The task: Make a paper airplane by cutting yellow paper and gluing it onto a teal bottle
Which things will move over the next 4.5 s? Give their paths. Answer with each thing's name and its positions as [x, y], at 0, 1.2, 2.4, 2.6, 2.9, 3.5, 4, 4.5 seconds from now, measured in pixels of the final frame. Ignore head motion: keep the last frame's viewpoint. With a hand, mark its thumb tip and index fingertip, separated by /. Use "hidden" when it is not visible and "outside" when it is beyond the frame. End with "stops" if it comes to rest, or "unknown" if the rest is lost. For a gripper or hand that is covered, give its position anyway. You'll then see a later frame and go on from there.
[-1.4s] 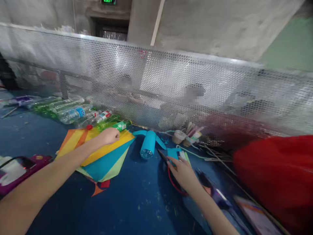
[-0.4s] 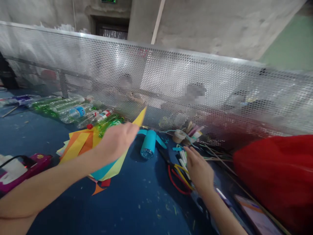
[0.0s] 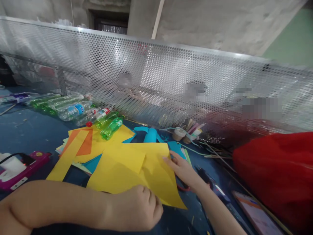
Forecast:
large yellow paper sheet: [139, 178] [141, 176] [107, 119] [100, 120] stops
small yellow paper rectangle: [125, 157] [112, 154] [92, 111] [127, 123] [145, 178] [163, 198] [157, 182] [148, 178]
left hand: [151, 208]/[156, 202] [122, 147]/[128, 139] [89, 102]/[90, 106] [121, 111]/[121, 114] [146, 157]/[146, 156] [148, 180]/[153, 180] [143, 176]/[143, 176] [139, 188]/[139, 188]
right hand: [166, 157]/[162, 151] [163, 155]/[158, 150] [157, 157]/[155, 157] [158, 157]/[161, 156] [162, 155]/[162, 155] [156, 163]/[153, 162] [159, 165]/[159, 166] [157, 194]/[156, 194]

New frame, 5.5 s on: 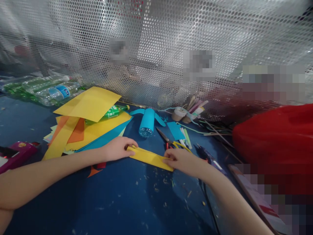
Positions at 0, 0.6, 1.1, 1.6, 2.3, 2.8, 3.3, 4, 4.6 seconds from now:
left hand: [134, 153]/[138, 148] [134, 149]/[137, 145] [135, 148]/[135, 146] [135, 149]/[134, 147] [139, 162]/[150, 162] [141, 165]/[149, 163] stops
right hand: [164, 160]/[167, 164] [164, 158]/[167, 162] [164, 158]/[168, 161] [164, 158]/[168, 162] [165, 159]/[168, 162] [166, 158]/[170, 158] [152, 155]/[154, 150] [153, 160]/[152, 150] [166, 167]/[154, 145]

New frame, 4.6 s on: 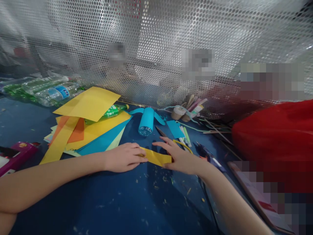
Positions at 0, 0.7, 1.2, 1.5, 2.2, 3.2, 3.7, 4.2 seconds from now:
small yellow paper rectangle: [153, 157] [152, 157] [145, 154] [143, 154] [143, 153] [144, 145] [144, 152] [144, 156]
left hand: [140, 164]/[148, 162] [140, 164]/[148, 162] [137, 164]/[139, 161] [129, 152]/[124, 157] [132, 158]/[141, 143] [144, 141]/[147, 135] [144, 143]/[143, 146] [143, 147]/[148, 143]
right hand: [166, 165]/[153, 144] [156, 154]/[157, 152] [153, 159]/[154, 158] [152, 159]/[154, 159] [147, 160]/[147, 146] [150, 143]/[154, 146] [158, 135]/[162, 140] [158, 135]/[157, 136]

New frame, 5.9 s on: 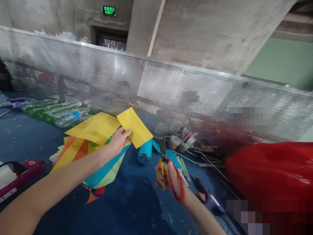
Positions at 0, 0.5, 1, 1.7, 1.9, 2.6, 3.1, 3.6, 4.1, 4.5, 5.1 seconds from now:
small yellow paper rectangle: [134, 127] [142, 133] [143, 134] [143, 134] [143, 134] [143, 134] [143, 134] [150, 143] stops
red and yellow scissors: [166, 166] [158, 172] [157, 173] [157, 172] [158, 172] [157, 171] [157, 171] [158, 172] stops
left hand: [133, 130]/[134, 128] [140, 133]/[140, 130] [140, 134]/[140, 132] [141, 135]/[141, 132] [142, 135]/[142, 132] [141, 135]/[140, 132] [141, 135]/[141, 133] [147, 144]/[148, 141] [147, 145]/[147, 139] [148, 144]/[147, 139] [148, 141]/[148, 138]
right hand: [167, 160]/[156, 170] [155, 171]/[154, 184] [155, 172]/[154, 185] [156, 171]/[155, 186] [156, 171]/[157, 187] [155, 171]/[161, 187] [154, 171]/[157, 192] [157, 170]/[151, 185] [157, 170]/[155, 186] [157, 170]/[158, 184] [156, 169]/[159, 184]

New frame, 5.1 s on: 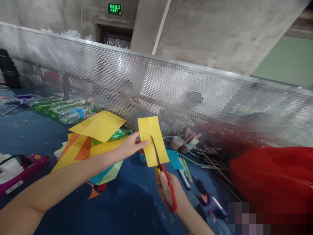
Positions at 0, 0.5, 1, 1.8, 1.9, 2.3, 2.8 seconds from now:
small yellow paper rectangle: [153, 141] [151, 145] [152, 152] [153, 153] stops
left hand: [151, 140]/[150, 137] [146, 137]/[148, 140] [151, 143]/[151, 148] [151, 144]/[153, 149] stops
right hand: [157, 168]/[160, 184] [158, 170]/[149, 184] [160, 168]/[147, 177] [159, 170]/[155, 183] [159, 170]/[156, 183] [160, 171]/[158, 184] [158, 171]/[158, 187]

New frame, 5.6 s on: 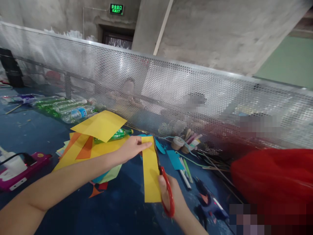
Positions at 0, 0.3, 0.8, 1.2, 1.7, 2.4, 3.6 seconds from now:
small yellow paper rectangle: [151, 170] [150, 169] [151, 172] [147, 163] [139, 186] [152, 183] [141, 205]
red and yellow scissors: [161, 172] [161, 172] [162, 172] [178, 162] [170, 175] stops
left hand: [154, 144]/[151, 151] [155, 144]/[153, 149] [156, 146]/[154, 152] [151, 142]/[151, 146] [153, 161]/[152, 166] [151, 162]/[152, 159] [148, 170]/[147, 171]
right hand: [157, 173]/[152, 183] [158, 172]/[150, 181] [158, 170]/[155, 183] [174, 158]/[173, 174] [171, 174]/[175, 180] [153, 191]/[153, 191] [183, 171]/[179, 170]

